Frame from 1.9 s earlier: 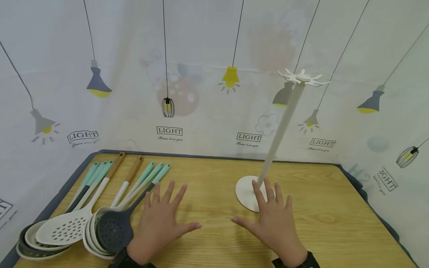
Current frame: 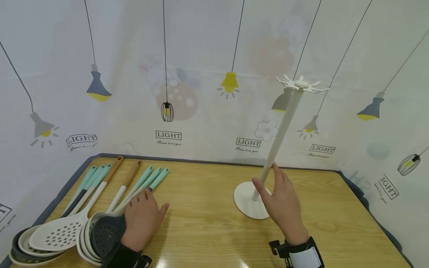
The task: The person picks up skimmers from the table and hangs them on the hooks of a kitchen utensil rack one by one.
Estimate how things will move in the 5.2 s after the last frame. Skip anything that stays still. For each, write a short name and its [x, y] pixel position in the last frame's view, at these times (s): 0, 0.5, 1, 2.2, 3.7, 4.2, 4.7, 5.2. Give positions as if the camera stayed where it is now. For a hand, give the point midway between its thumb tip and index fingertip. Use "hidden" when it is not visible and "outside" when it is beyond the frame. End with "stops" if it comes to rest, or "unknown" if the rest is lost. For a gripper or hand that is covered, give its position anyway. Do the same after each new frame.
white utensil rack: [277, 144] [277, 144] [277, 145] [277, 146] [259, 161] [254, 170] [250, 172] [251, 173]
left hand: [160, 195] [156, 195] [152, 196] [146, 201] stops
right hand: [262, 169] [262, 163] [262, 155] [261, 159] [240, 182] [234, 194] [230, 197] [230, 198]

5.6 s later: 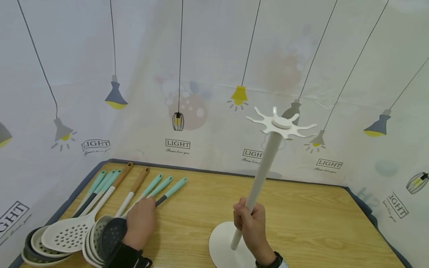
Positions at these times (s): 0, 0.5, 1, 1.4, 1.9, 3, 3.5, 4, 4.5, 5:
dark skimmer with teal handle: [145, 211] [148, 209] [152, 206] [154, 206] [158, 203] [168, 194] [174, 188] [184, 183] [191, 175] [203, 172]
left hand: [155, 206] [159, 202] [165, 197] [166, 197] [168, 196] [175, 191] [179, 185] [187, 184] [195, 178] [206, 175]

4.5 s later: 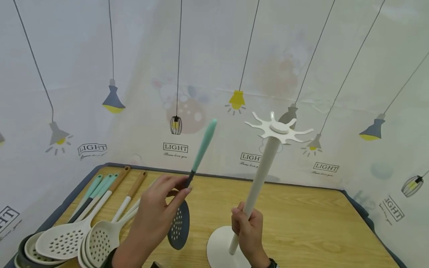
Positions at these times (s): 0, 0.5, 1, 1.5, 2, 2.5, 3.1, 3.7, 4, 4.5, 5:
dark skimmer with teal handle: [189, 179] [201, 176] [209, 177] [214, 178] [218, 180] [222, 181] [229, 182] [234, 182] stops
left hand: [193, 182] [204, 179] [211, 179] [216, 180] [220, 183] [224, 184] [229, 185] [233, 194] [231, 198] [210, 194] [172, 191]

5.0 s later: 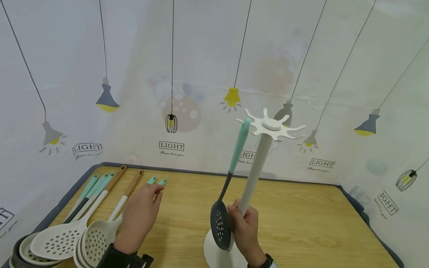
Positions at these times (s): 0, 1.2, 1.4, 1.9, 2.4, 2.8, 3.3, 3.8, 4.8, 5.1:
white skimmer with teal handle: [120, 220] [132, 210] [132, 210] [134, 209] [136, 206] [140, 201] [144, 199] [154, 193] [162, 185] [165, 180]
left hand: [168, 189] [141, 203] [142, 204] [141, 205] [142, 204] [144, 200] [152, 195] [160, 189] [172, 179] [174, 177]
right hand: [230, 206] [230, 206] [231, 206] [233, 204] [232, 203] [234, 200] [234, 201] [235, 199] [235, 195] [234, 195]

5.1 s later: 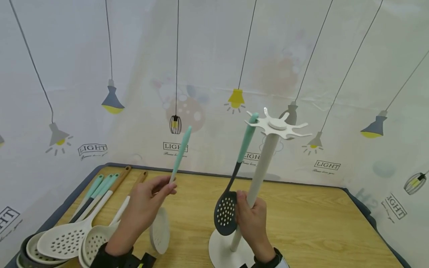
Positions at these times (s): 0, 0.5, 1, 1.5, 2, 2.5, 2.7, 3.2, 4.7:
white skimmer with teal handle: [172, 182] [181, 179] [193, 177] [210, 180] [216, 181] [221, 184] [224, 185] [228, 185] [232, 182]
left hand: [178, 178] [187, 178] [199, 176] [214, 179] [219, 180] [224, 182] [226, 182] [229, 186] [165, 192]

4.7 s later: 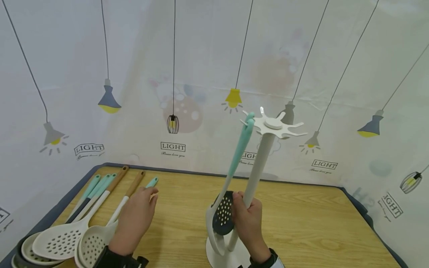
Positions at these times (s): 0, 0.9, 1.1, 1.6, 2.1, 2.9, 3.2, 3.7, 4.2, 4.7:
white skimmer with teal handle: [115, 224] [129, 210] [129, 210] [133, 209] [135, 209] [141, 199] [142, 198] [145, 195] [142, 189] [140, 189]
left hand: [162, 192] [138, 208] [138, 209] [136, 210] [138, 208] [146, 199] [149, 194] [155, 190] [158, 185] [165, 178]

